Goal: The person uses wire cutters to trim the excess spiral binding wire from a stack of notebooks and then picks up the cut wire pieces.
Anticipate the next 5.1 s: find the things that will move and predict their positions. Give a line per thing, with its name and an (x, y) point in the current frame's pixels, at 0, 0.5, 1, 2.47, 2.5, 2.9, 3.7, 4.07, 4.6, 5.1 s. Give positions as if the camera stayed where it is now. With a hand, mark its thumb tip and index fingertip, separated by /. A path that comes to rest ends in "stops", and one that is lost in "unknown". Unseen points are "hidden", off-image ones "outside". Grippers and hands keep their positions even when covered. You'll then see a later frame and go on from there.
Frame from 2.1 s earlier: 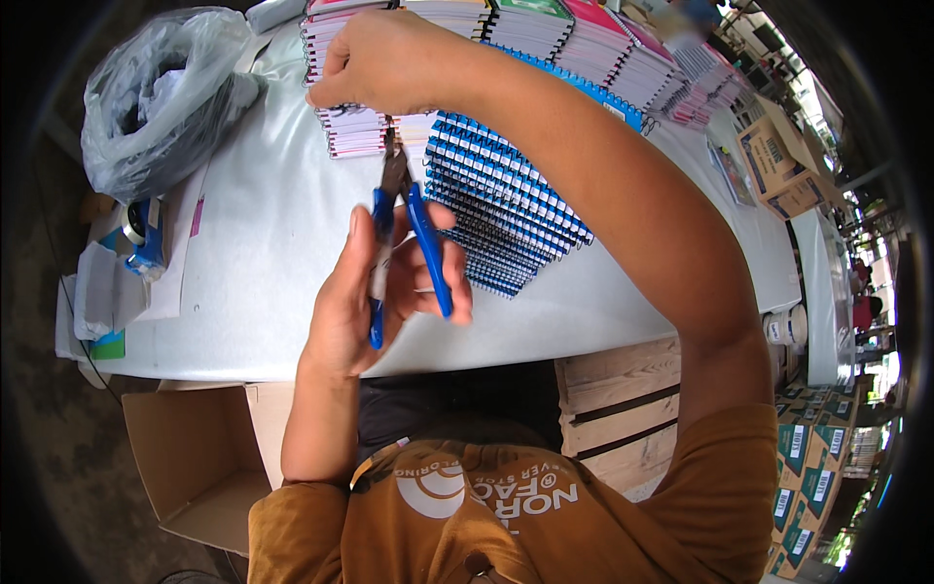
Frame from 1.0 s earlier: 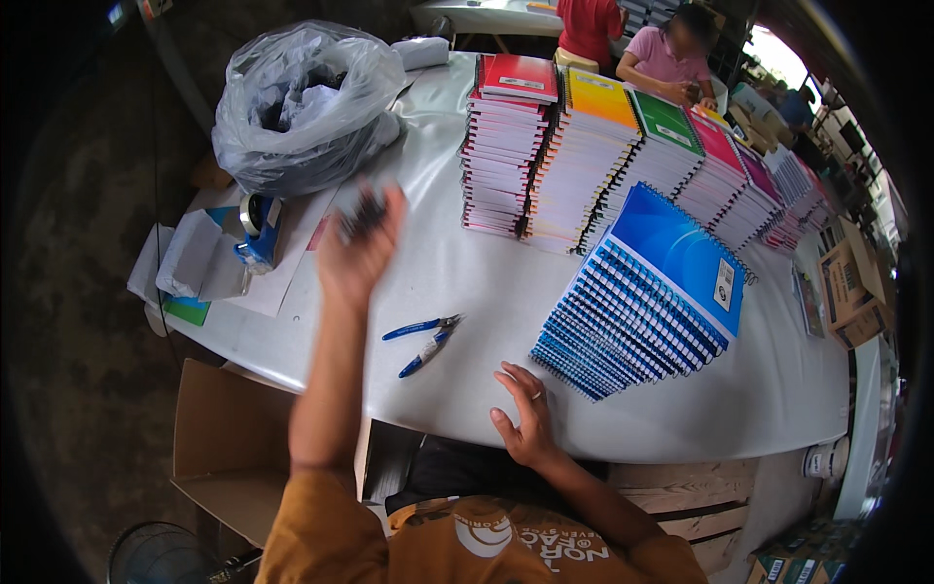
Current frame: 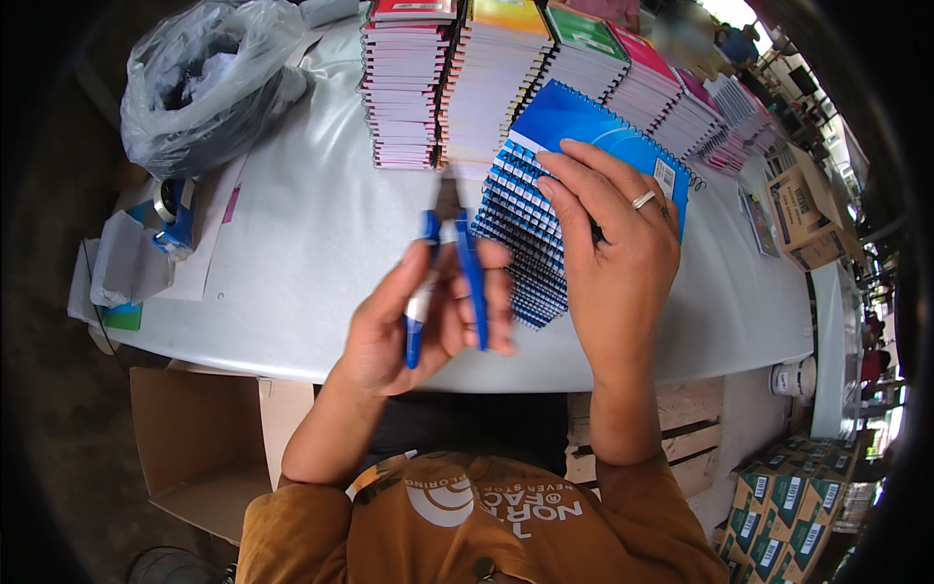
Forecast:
blue-handled wire cutters: (447, 248) (471, 240) (459, 254) (459, 260) (458, 260) (458, 268) (450, 265) (453, 266) (456, 290) (452, 292)
stack of blue spiral notebooks: (562, 190) (562, 190) (554, 199) (543, 206) (543, 206) (539, 208) stops
left hand: (402, 237)/(499, 251) (420, 211)/(525, 245) (416, 218)/(512, 256) (475, 273)/(462, 258) (476, 274)/(467, 262) (474, 276)/(451, 259) (464, 276)/(441, 261) (468, 279)/(447, 256) (423, 258)/(504, 286) (425, 266)/(493, 286)
right hand: (552, 190)/(560, 165) (552, 183)/(555, 166) (545, 194)/(550, 167) (537, 237)/(555, 169) (537, 240)/(555, 169) (535, 241)/(553, 166) (546, 240)/(552, 161) (548, 237)/(550, 159) (555, 239)/(543, 159) (548, 247)/(547, 162)

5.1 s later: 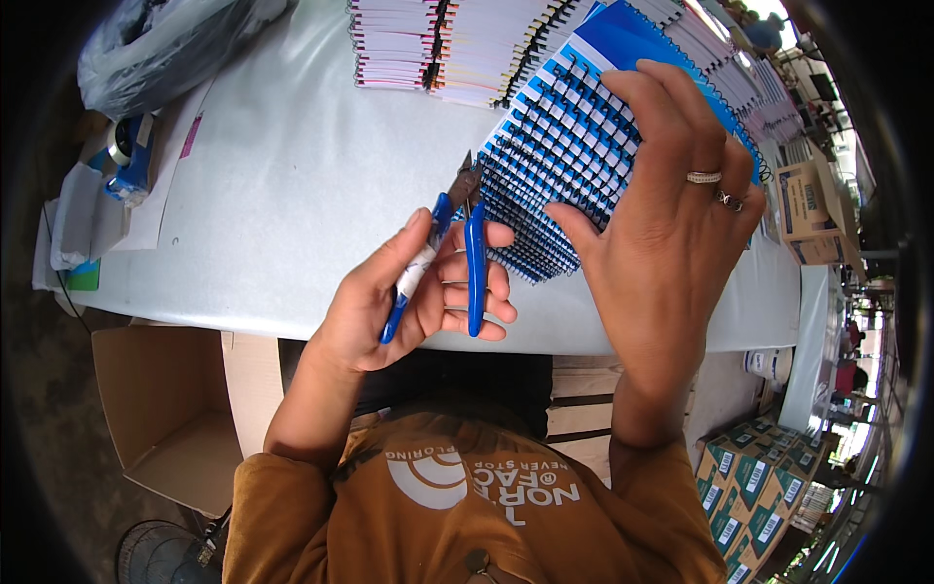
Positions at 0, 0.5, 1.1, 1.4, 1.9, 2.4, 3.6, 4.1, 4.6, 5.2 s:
blue-handled wire cutters: (452, 238) (461, 212) (456, 222) (457, 235) (449, 247) (449, 247) (452, 233) (449, 251) (439, 256) (448, 257)
stack of blue spiral notebooks: (578, 142) (576, 144) (579, 141) (580, 139) (579, 139) (580, 142) (575, 151) (568, 155) (561, 158) (562, 161)
left hand: (418, 203)/(503, 233) (453, 219)/(483, 234) (473, 238)/(445, 205) (420, 215)/(490, 245) (413, 212)/(494, 248) (417, 219)/(493, 244) (462, 241)/(462, 232) (429, 228)/(483, 248) (422, 221)/(486, 244) (424, 232)/(476, 255)
right hand: (579, 195)/(617, 86) (573, 205)/(617, 87) (572, 208)/(619, 88) (572, 208)/(621, 87) (573, 210)/(622, 89) (574, 212)/(624, 91) (610, 167)/(638, 88) (587, 201)/(627, 80) (585, 189)/(615, 78) (584, 189)/(613, 84)

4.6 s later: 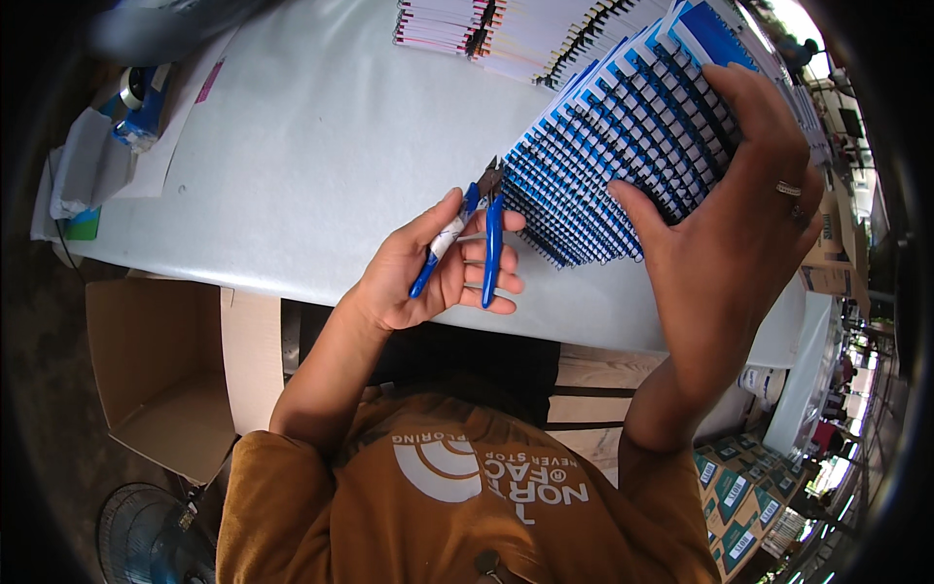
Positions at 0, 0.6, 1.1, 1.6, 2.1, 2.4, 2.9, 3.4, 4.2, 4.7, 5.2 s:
blue-handled wire cutters: (476, 226) (482, 229) (475, 241) (470, 242) (482, 235) (471, 221) (473, 224) (472, 229) (463, 246) (476, 223) (459, 247)
left hand: (462, 187)/(526, 221) (461, 199)/(510, 231) (449, 213)/(515, 244) (453, 213)/(507, 243) (475, 215)/(498, 241) (485, 229)/(463, 227) (484, 233)/(460, 234) (479, 237)/(466, 252) (450, 213)/(501, 247) (479, 229)/(461, 258) (448, 212)/(493, 254)

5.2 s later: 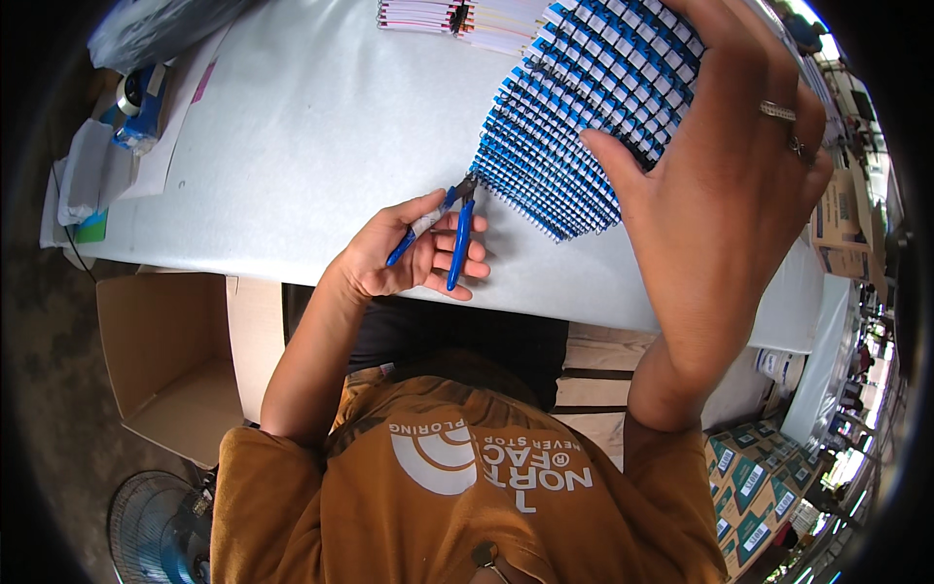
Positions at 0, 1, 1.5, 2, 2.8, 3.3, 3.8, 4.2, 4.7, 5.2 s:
blue-handled wire cutters: (450, 222) (463, 229) (457, 226) (462, 220) (459, 221) (463, 192) (374, 160) (372, 173) stops
stack of blue spiral notebooks: (591, 96) (623, 105) (630, 118) (628, 123) (620, 121) (606, 105) (542, 94) (566, 93) (525, 78) (556, 64)
left hand: (436, 188)/(485, 228) (445, 199)/(484, 231) (448, 186)/(477, 228) (439, 192)/(486, 229) (433, 194)/(462, 233) (451, 206)/(419, 197) (395, 182)/(359, 142) (487, 150)/(491, 128) (455, 91)/(490, 106) (495, 29)/(533, 43)
right hand: (619, 141)/(704, 19) (622, 171)/(763, 34) (543, 238)/(620, 197) (532, 224)/(591, 189) (532, 226)/(588, 193) (528, 230)/(595, 187) (648, 142)/(628, 128) (600, 148)/(583, 145) (592, 197)/(579, 164) (673, 156)/(693, 142)

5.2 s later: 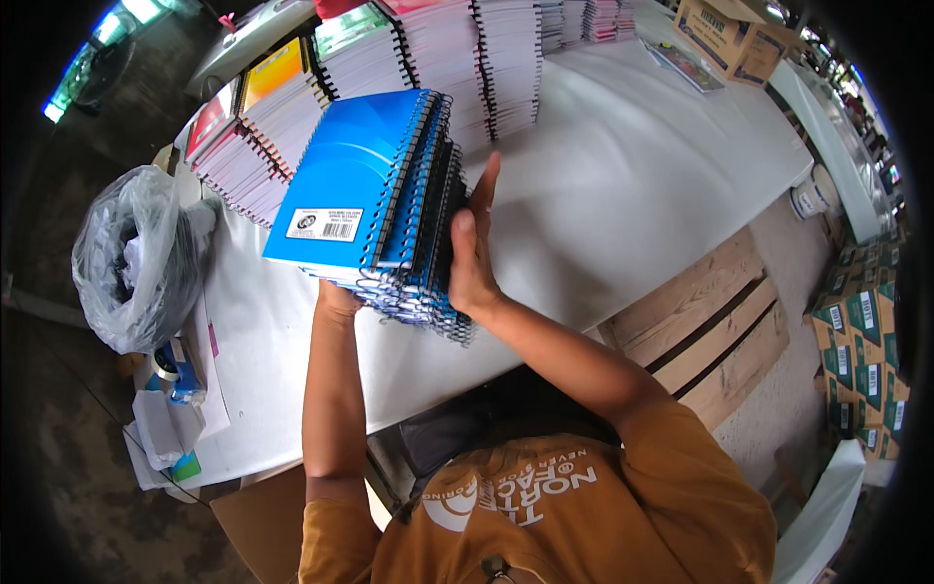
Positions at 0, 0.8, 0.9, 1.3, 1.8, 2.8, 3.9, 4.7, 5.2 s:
stack of blue spiral notebooks: (376, 212) (383, 210) (392, 205) (396, 213) (403, 211) (355, 238) (421, 218) (448, 222) (441, 216)
left hand: (332, 221)/(367, 198) (326, 306)/(335, 279) (368, 335)/(363, 311) (376, 312)/(402, 280) (354, 274)/(378, 251) (263, 240)/(287, 218) (349, 260)/(380, 248) (379, 279)/(406, 266) (378, 283)/(397, 266)
right hand: (462, 208)/(498, 162) (474, 164)/(448, 182) (468, 179)/(450, 183) (492, 211)/(470, 207) (510, 254)/(486, 239) (482, 241)/(505, 101) (524, 250)/(513, 235) (530, 269)/(516, 256) (520, 262)/(505, 246)

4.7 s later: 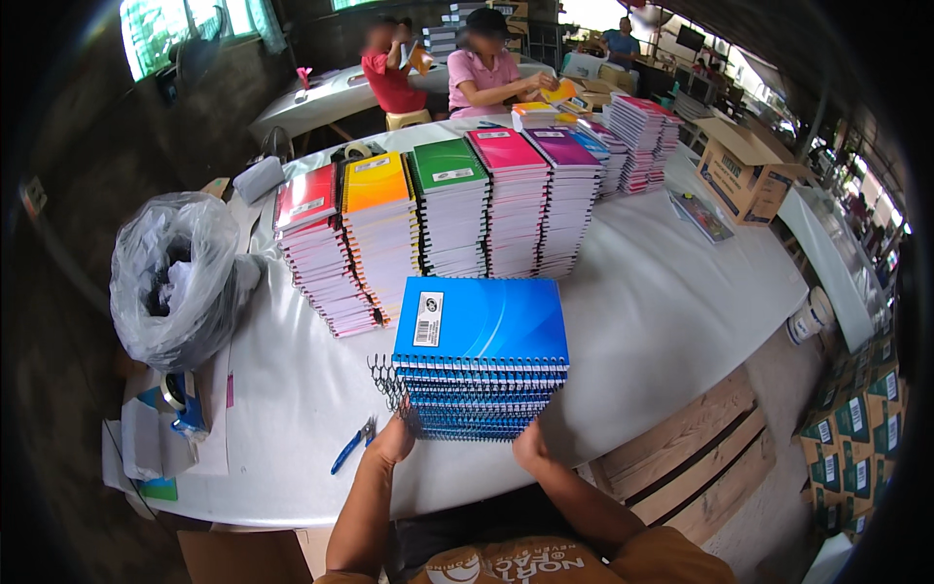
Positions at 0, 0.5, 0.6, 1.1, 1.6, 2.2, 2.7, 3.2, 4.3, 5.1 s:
blue-handled wire cutters: (358, 441) (358, 441) (358, 441) (358, 441) (413, 480) (436, 469) (436, 469) (428, 473) (430, 465) (429, 465)
left hand: (409, 392)/(432, 384) (407, 395)/(424, 383) (402, 386)/(425, 378) (384, 434)/(345, 416) (406, 463)/(433, 463) (435, 454)/(468, 455) (429, 453)/(465, 459) (421, 456)/(457, 466) (421, 452)/(460, 458) (413, 443)/(454, 453)
right hand: (535, 403)/(524, 389) (531, 397)/(518, 381) (530, 393)/(516, 377) (615, 387)/(611, 338) (404, 429)/(401, 421) (425, 419)/(424, 413) (421, 427)/(412, 417) (417, 425)/(410, 417) (428, 415)/(423, 409) (420, 411)/(414, 404)

